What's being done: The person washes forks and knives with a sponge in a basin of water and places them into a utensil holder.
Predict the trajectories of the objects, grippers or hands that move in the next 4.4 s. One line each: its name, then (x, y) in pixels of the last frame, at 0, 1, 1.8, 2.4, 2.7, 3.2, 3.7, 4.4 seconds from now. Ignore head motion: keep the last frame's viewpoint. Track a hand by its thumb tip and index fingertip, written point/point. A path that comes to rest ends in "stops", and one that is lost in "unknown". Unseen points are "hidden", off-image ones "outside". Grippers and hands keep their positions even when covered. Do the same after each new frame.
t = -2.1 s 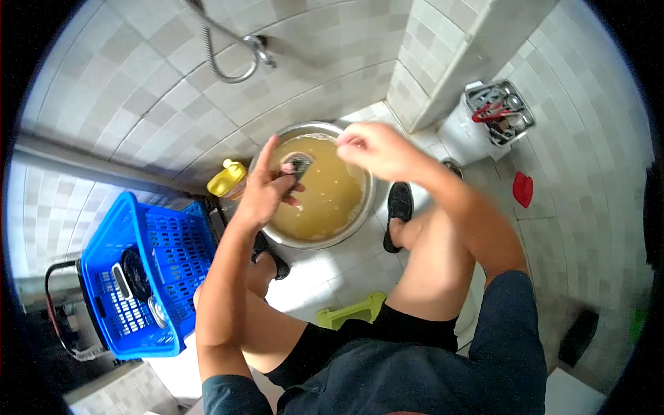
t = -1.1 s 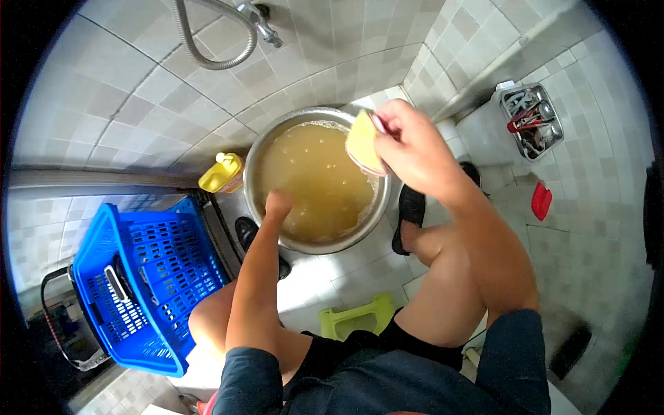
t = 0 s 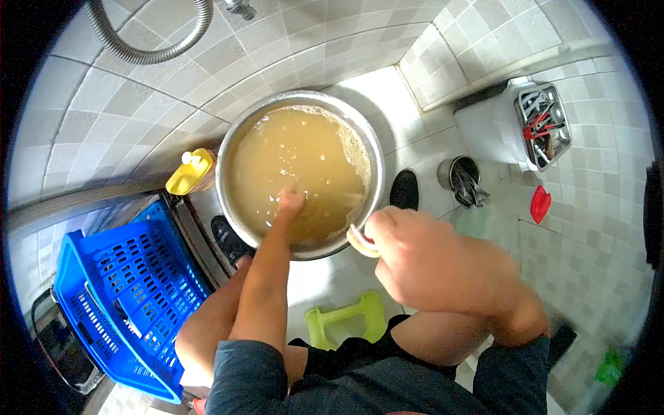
round yellow sponge with dark scouring side: (362, 242) (393, 219) (400, 214) (402, 219) (399, 220) (390, 228) (359, 209) (344, 208)
pair of metal forks: hidden hidden hidden hidden hidden (301, 174) (298, 198) hidden
left hand: (302, 192)/(296, 190) (322, 188)/(312, 185) (345, 164)/(334, 164) (330, 168)/(331, 161) (324, 180)/(322, 175) (306, 175)/(305, 174) (298, 193)/(297, 189) (305, 213)/(306, 213)
right hand: (387, 259)/(381, 247) (414, 222)/(413, 214) (425, 223)/(417, 213) (430, 230)/(422, 215) (428, 231)/(420, 216) (404, 229)/(409, 219) (370, 195)/(363, 182) (351, 191)/(344, 189)

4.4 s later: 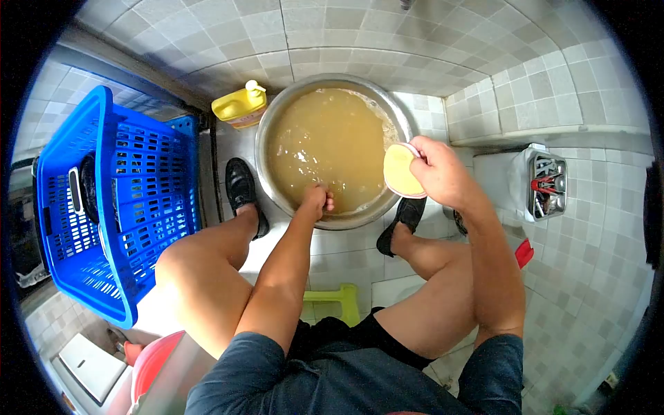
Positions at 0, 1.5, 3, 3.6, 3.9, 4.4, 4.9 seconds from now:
round yellow sponge with dark scouring side: (404, 171) (419, 152) (369, 138) (374, 129) (416, 118) (397, 120) (415, 95)
pair of metal forks: hidden (336, 155) (354, 173) (359, 174) (354, 162) (344, 158) (347, 166)
left hand: (327, 185)/(328, 185) (339, 176)/(346, 171) (347, 182)/(357, 190) (347, 183)/(354, 197) (343, 183)/(348, 198) (338, 177)/(341, 187) (337, 178)/(330, 181)
right hand: (416, 159)/(408, 157) (433, 145)/(424, 143) (369, 132)/(377, 120) (373, 121)/(378, 110) (414, 105)/(423, 100) (413, 109)/(396, 106) (433, 97)/(423, 86)

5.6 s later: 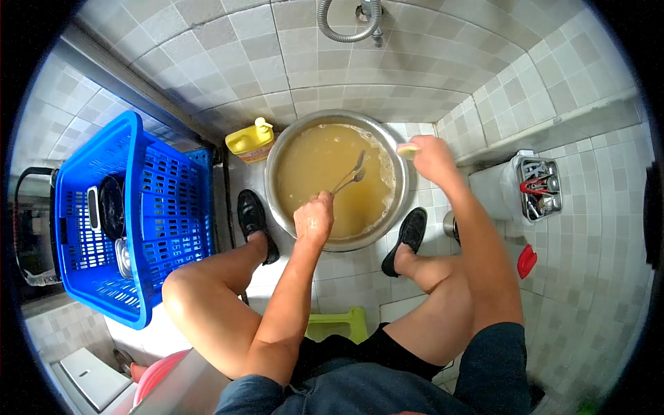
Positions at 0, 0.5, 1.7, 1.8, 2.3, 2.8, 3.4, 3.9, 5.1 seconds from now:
round yellow sponge with dark scouring side: (408, 149) (422, 169) (384, 163) (385, 162) (391, 154) (377, 158) (425, 131) (406, 136) (419, 123)
pair of metal forks: (344, 182) (332, 188) (352, 166) (352, 171) (350, 166) (365, 182) (362, 163) (353, 160) (379, 168)
left hand: (327, 200)/(324, 203) (327, 199)/(324, 203) (359, 183)/(357, 203) (359, 184)/(357, 204) (356, 182)/(364, 201) (368, 181)/(380, 200) (352, 176)/(367, 197) (359, 176)/(367, 187) (373, 185)/(384, 195)
right hand: (414, 153)/(408, 151) (437, 162)/(425, 151) (388, 155)/(383, 152) (389, 155)/(384, 151) (398, 146)/(391, 137) (368, 154)/(379, 141) (428, 114)/(420, 116) (407, 127)/(397, 122) (417, 123)/(425, 114)

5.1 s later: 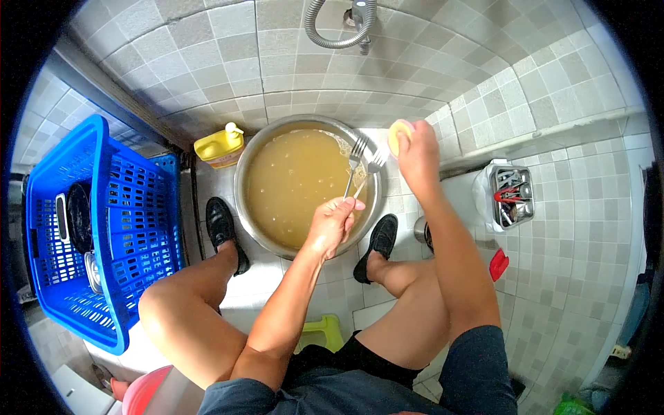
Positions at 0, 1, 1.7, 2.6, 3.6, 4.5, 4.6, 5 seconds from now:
round yellow sponge with dark scouring side: (399, 136) (406, 142) (381, 160) (342, 186) (341, 218) (343, 203) (332, 210) (341, 224)
pair of metal forks: (356, 182) (344, 176) (337, 173) (353, 176) (307, 190) (330, 205) (336, 207) (313, 197)
left hand: (350, 199)/(361, 209) (339, 193)/(352, 200) (339, 188)/(352, 194) (363, 215)/(368, 222) (289, 174)/(290, 168) (314, 178)/(318, 180) (321, 180)/(325, 180) (290, 174)/(294, 179)
right hand: (398, 135)/(406, 127) (410, 130)/(410, 129) (390, 148)/(381, 141) (346, 173)/(338, 176) (332, 216)/(336, 215) (339, 200)/(335, 205) (334, 206)/(333, 208) (334, 219)/(336, 219)

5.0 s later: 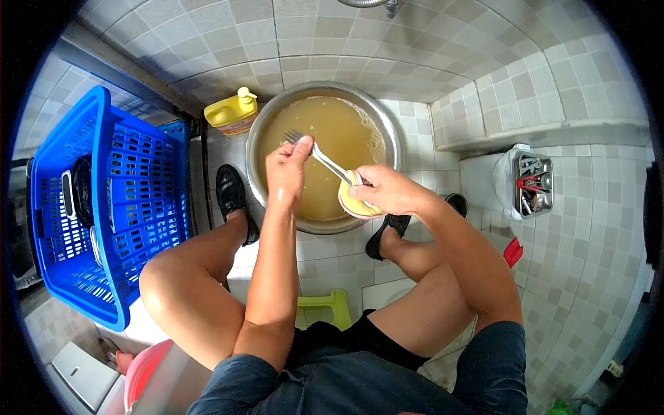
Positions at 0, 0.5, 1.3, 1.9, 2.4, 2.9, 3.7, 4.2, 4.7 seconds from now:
round yellow sponge with dark scouring side: (359, 196) (368, 162) (362, 180) (354, 194) (385, 208) (371, 203) (354, 224) (327, 199) (336, 199)
pair of metal forks: (330, 166) (351, 187) (370, 193) (506, 169) (465, 181) (432, 178) (426, 188) (463, 153) (488, 166)
left hand: (306, 141)/(310, 146) (333, 148)/(344, 156) (359, 167)/(359, 180) (352, 185)/(354, 184) (374, 201)/(374, 177) (358, 191)/(362, 172) (349, 201)/(379, 199) (322, 180)/(339, 179) (332, 182)/(352, 180)
right hand: (351, 191)/(354, 190) (374, 149)/(363, 150) (369, 192)/(374, 185) (507, 160)/(500, 167) (471, 165)/(459, 173) (432, 168)/(427, 175) (439, 179)/(425, 187) (469, 146)/(456, 148) (492, 158)/(481, 160)

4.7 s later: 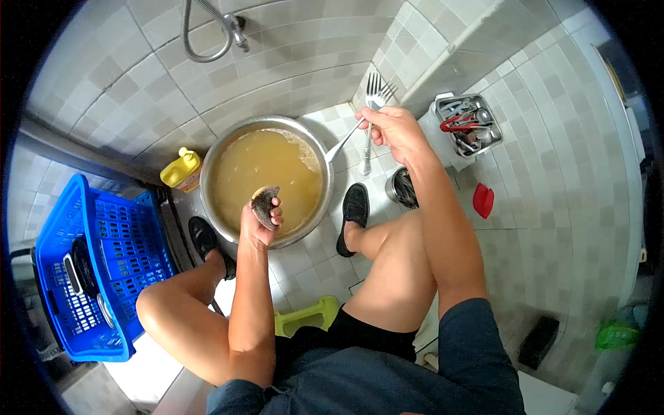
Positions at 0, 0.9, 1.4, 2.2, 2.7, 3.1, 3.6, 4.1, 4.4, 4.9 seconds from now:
round yellow sponge with dark scouring side: (266, 206) (267, 210) (268, 209) (273, 216) (274, 215) (277, 213) (279, 215) (276, 216) (277, 215) (281, 212)
pair of metal forks: (366, 120) (422, 182) (421, 180) hidden hidden hidden hidden hidden hidden hidden
left hand: (258, 194)/(273, 187) (262, 199)/(275, 195) (263, 198)/(276, 195) (269, 205)/(282, 203) (268, 202)/(282, 200) (272, 202)/(284, 201) (274, 202)/(286, 201) (271, 206)/(283, 203) (270, 203)/(283, 200) (275, 200)/(286, 197)
right hand: (364, 112)/(358, 119) (424, 175)/(423, 175) (425, 176)/(424, 174) (425, 189)/(428, 183) (409, 188)/(403, 184) (406, 185)/(403, 183) (411, 176)/(407, 175) (409, 181)/(410, 180) (406, 181)/(407, 181) (413, 181)/(421, 180)

